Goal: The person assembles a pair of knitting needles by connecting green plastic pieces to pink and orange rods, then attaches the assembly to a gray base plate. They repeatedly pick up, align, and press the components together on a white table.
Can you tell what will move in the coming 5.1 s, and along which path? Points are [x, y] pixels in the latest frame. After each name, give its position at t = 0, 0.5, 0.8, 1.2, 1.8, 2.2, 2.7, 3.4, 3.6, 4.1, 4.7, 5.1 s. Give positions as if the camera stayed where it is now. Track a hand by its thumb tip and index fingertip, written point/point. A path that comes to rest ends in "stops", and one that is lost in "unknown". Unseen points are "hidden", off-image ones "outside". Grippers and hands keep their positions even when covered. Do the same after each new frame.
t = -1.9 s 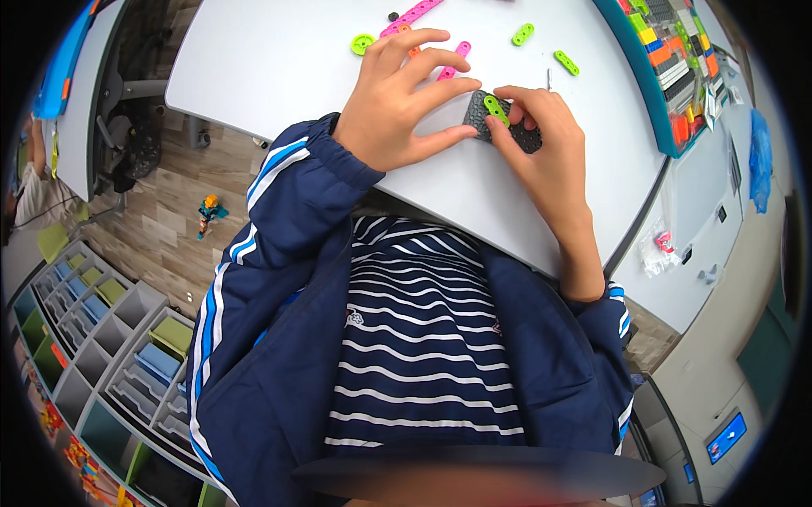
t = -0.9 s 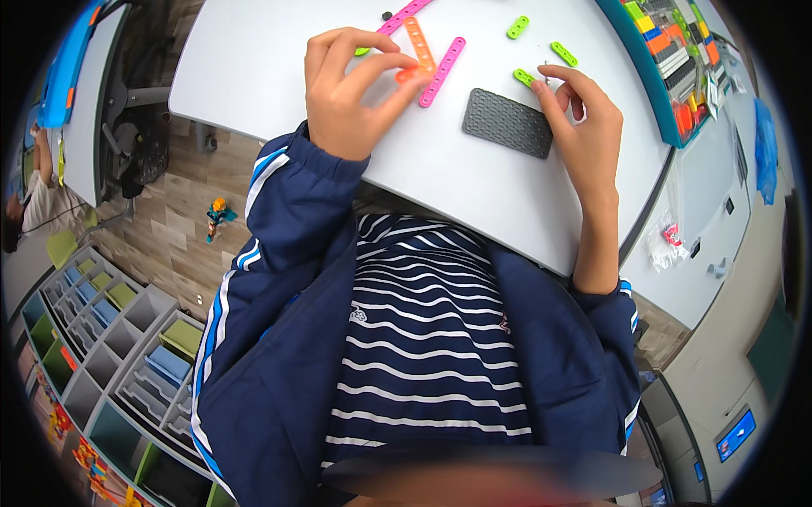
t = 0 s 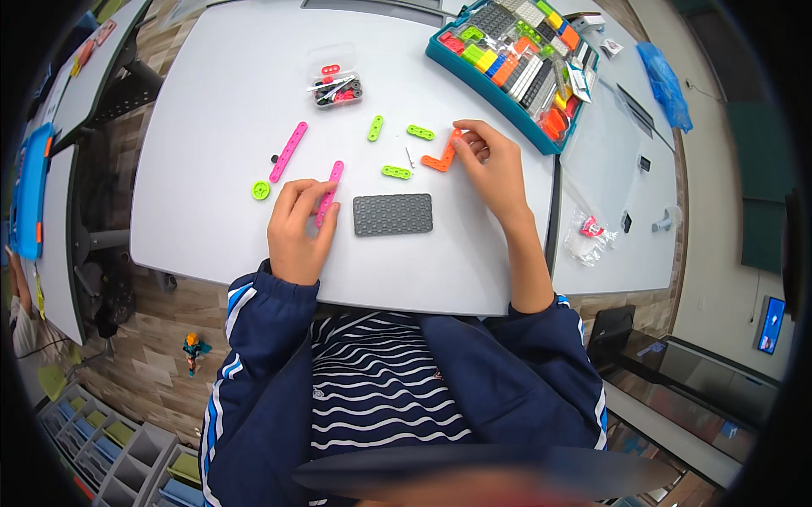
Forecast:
gray perforated base plate: [392, 214] [392, 214] [392, 214] [392, 214] [392, 214] [400, 198] [406, 194] [393, 201] stops
green L-shaped beam: hidden [476, 34] [473, 33] [472, 32] [389, 198] [379, 209] [354, 206] [370, 208] stops
left hand: [332, 207]/[330, 186] [339, 204]/[337, 189] [342, 201]/[340, 187] [342, 199]/[340, 187] [377, 238]/[368, 185] [376, 234]/[374, 185] [361, 219]/[356, 181] [371, 227]/[371, 186] [371, 222]/[367, 182] [371, 224]/[367, 188] [366, 226]/[359, 191] [372, 229]/[362, 194]
right hand: [456, 142]/[457, 126] [479, 29]/[476, 22] [481, 34]/[472, 21] [482, 30]/[471, 22] [396, 195]/[397, 188] [387, 214]/[386, 199] [417, 211]/[408, 178] [399, 219]/[391, 185] [400, 218]/[391, 185] [399, 220]/[390, 187] [404, 209]/[393, 175] outside

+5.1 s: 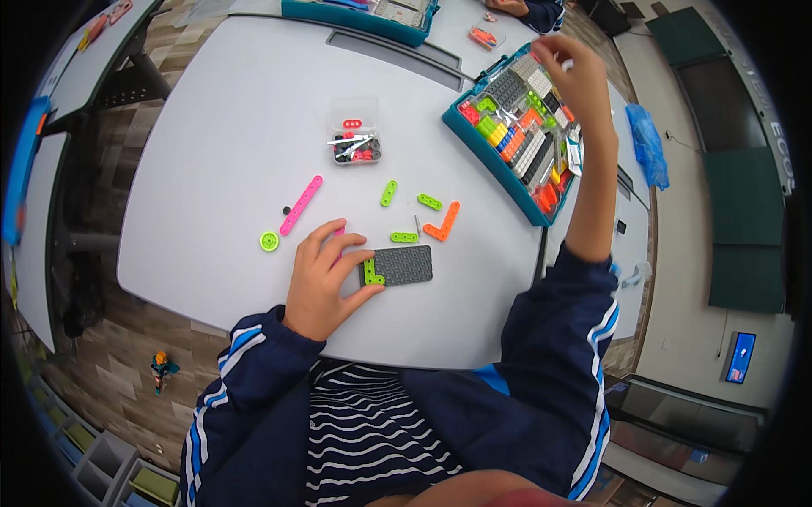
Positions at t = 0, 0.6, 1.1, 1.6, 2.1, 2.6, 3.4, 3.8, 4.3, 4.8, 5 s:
green L-shaped beam: [370, 273] [371, 277] [371, 276] [372, 277] [352, 243] [368, 249] [366, 253] [359, 240] [339, 255] [351, 264] [347, 260]
left hand: [373, 288]/[368, 256] [376, 294]/[369, 258] [376, 294]/[367, 258] [375, 296]/[369, 259] [337, 257]/[355, 225] [347, 260]/[372, 229] [352, 261]/[371, 235] [345, 258]/[361, 220] [346, 266]/[355, 240] stops
right hand: [537, 51]/[536, 44] [496, 33]/[492, 28] [491, 34]/[493, 33] [500, 30]/[498, 26] [513, 43]/[503, 16] [385, 234]/[380, 214] [380, 243]/[364, 233] [377, 236]/[370, 220] [547, 34]/[548, 33] [497, 44]/[506, 45] [497, 48]/[505, 46]

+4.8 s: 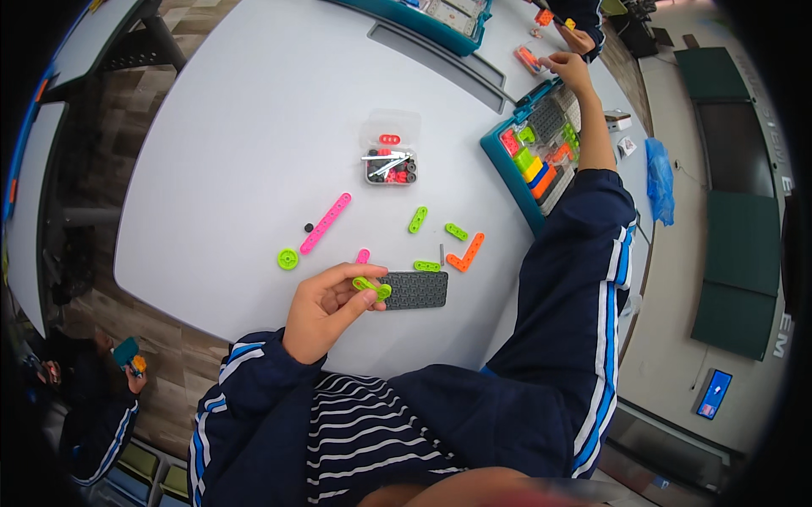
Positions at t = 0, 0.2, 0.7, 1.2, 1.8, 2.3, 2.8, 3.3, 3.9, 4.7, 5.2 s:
green L-shaped beam: [372, 288] [368, 284] [366, 280] [367, 280] [369, 283] [370, 283] [370, 285] [368, 274] [383, 282] [393, 303] [383, 285]
small red connector pin: hidden hidden hidden hidden hidden hidden hidden hidden [410, 294] [407, 307] [393, 292]
left hand: [371, 295]/[382, 269] [367, 292]/[378, 267] [367, 291]/[377, 265] [367, 289]/[378, 265] [369, 293]/[380, 270] [370, 293]/[381, 270] [370, 293]/[381, 272] [365, 281]/[375, 246] [375, 289]/[384, 252] [389, 311]/[396, 280] [381, 289]/[390, 256]
right hand: [537, 60]/[545, 62] [537, 64]/[544, 64] [535, 63]/[541, 63] [532, 63]/[537, 64] [532, 61]/[539, 62] [534, 61]/[540, 64] [531, 60]/[537, 64] [560, 52]/[564, 54] [420, 295]/[412, 281] [415, 309]/[399, 303] [422, 302]/[420, 271]

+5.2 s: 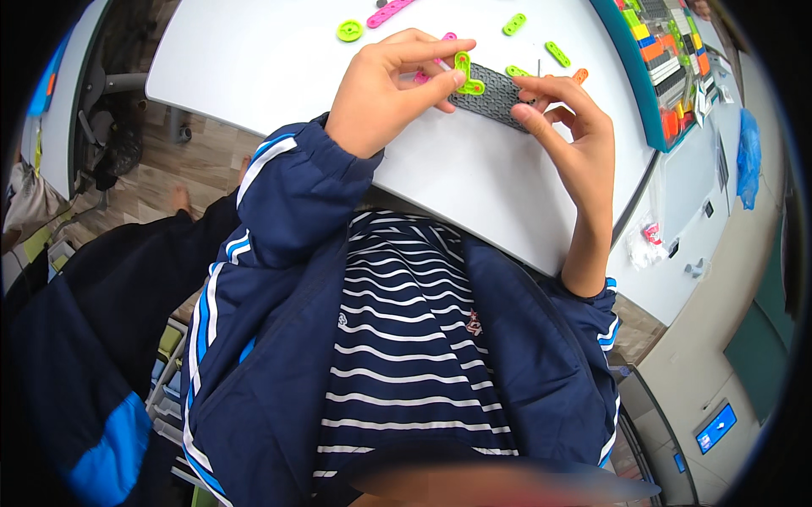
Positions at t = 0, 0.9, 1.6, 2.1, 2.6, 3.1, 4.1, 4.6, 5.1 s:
green L-shaped beam: [466, 76] [477, 90] [474, 92] [473, 91] [473, 90] [476, 79] [466, 72] [451, 77] [466, 96]
left hand: [462, 78]/[478, 44] [464, 105]/[475, 53] [458, 99]/[483, 65] [459, 104]/[483, 64] [464, 99]/[484, 61] [469, 89]/[475, 65] [455, 89]/[471, 48] [443, 86]/[450, 66] [455, 105]/[466, 87]
right hand: [512, 113]/[513, 76] [482, 114]/[492, 95] [484, 118]/[492, 96] [486, 116]/[492, 102] [486, 114]/[492, 103] [483, 99]/[492, 94] [489, 115]/[504, 71] outside outside

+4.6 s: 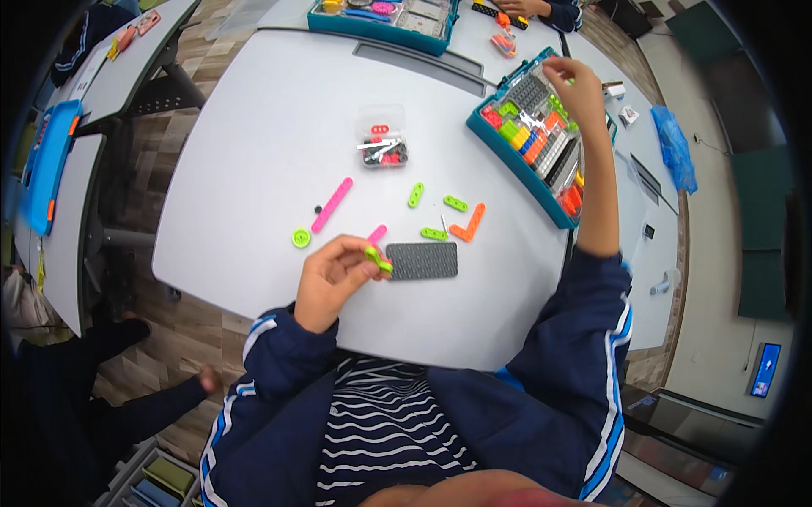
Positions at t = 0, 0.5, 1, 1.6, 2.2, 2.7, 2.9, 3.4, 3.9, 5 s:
green L-shaped beam: [378, 260] [392, 271] [406, 260] [385, 240] [413, 260] [417, 264] [416, 261] [418, 264] [417, 268] [422, 251]
shorter pink perforated beam: [376, 236] [376, 236] [376, 236] [376, 236] [376, 236] [376, 236] [376, 236] [376, 236] [376, 236] [333, 261]
small red connector pin: hidden hidden hidden hidden hidden [405, 263] [405, 261] [406, 266] hidden [425, 239]
left hand: [374, 269]/[376, 251] [386, 281]/[391, 263] [400, 269]/[406, 255] [370, 250]/[388, 235] [410, 280]/[411, 239] [408, 274]/[410, 245] [406, 272]/[407, 247] [409, 277]/[412, 256] [405, 280]/[409, 261] [404, 279]/[399, 232]
right hand: [544, 71]/[544, 65] [516, 51]/[525, 50] [522, 48]/[531, 53] [561, 57]/[563, 51] [427, 262]/[428, 253] [433, 262]/[434, 254] [431, 263]/[432, 257] [431, 258]/[433, 254] [424, 265]/[424, 261] [430, 262]/[423, 254]

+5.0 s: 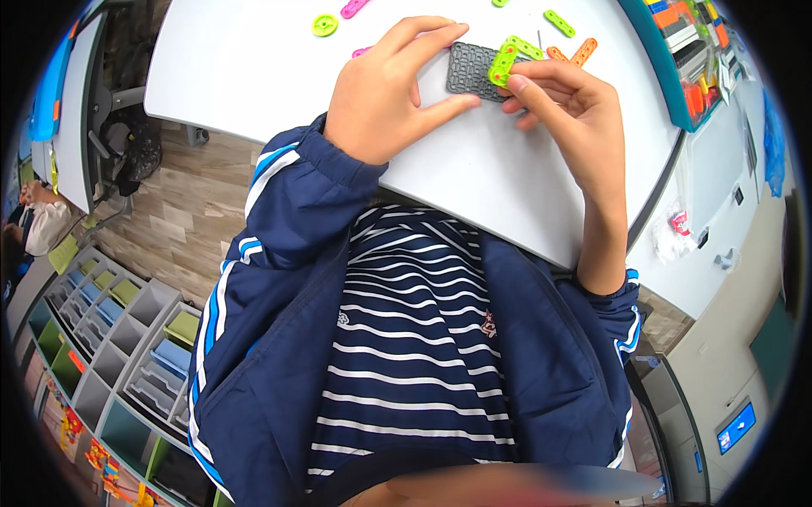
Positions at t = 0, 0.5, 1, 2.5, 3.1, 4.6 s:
gray perforated base plate: [482, 72] [496, 78] [498, 41] [475, 62] [479, 70] [477, 74]
green L-shaped beam: [502, 66] [481, 77] [501, 75] [484, 66] [481, 65] [505, 73]
small red connector pin: [510, 51] [484, 61] hidden [486, 53] [483, 48] hidden
left hand: [469, 99]/[473, 31] [476, 97]/[477, 33] [482, 96]/[485, 48] [478, 85]/[471, 42] [472, 68]/[476, 52] [480, 93]/[496, 63]
right hand: [513, 82]/[503, 72] [497, 87]/[493, 80] stops

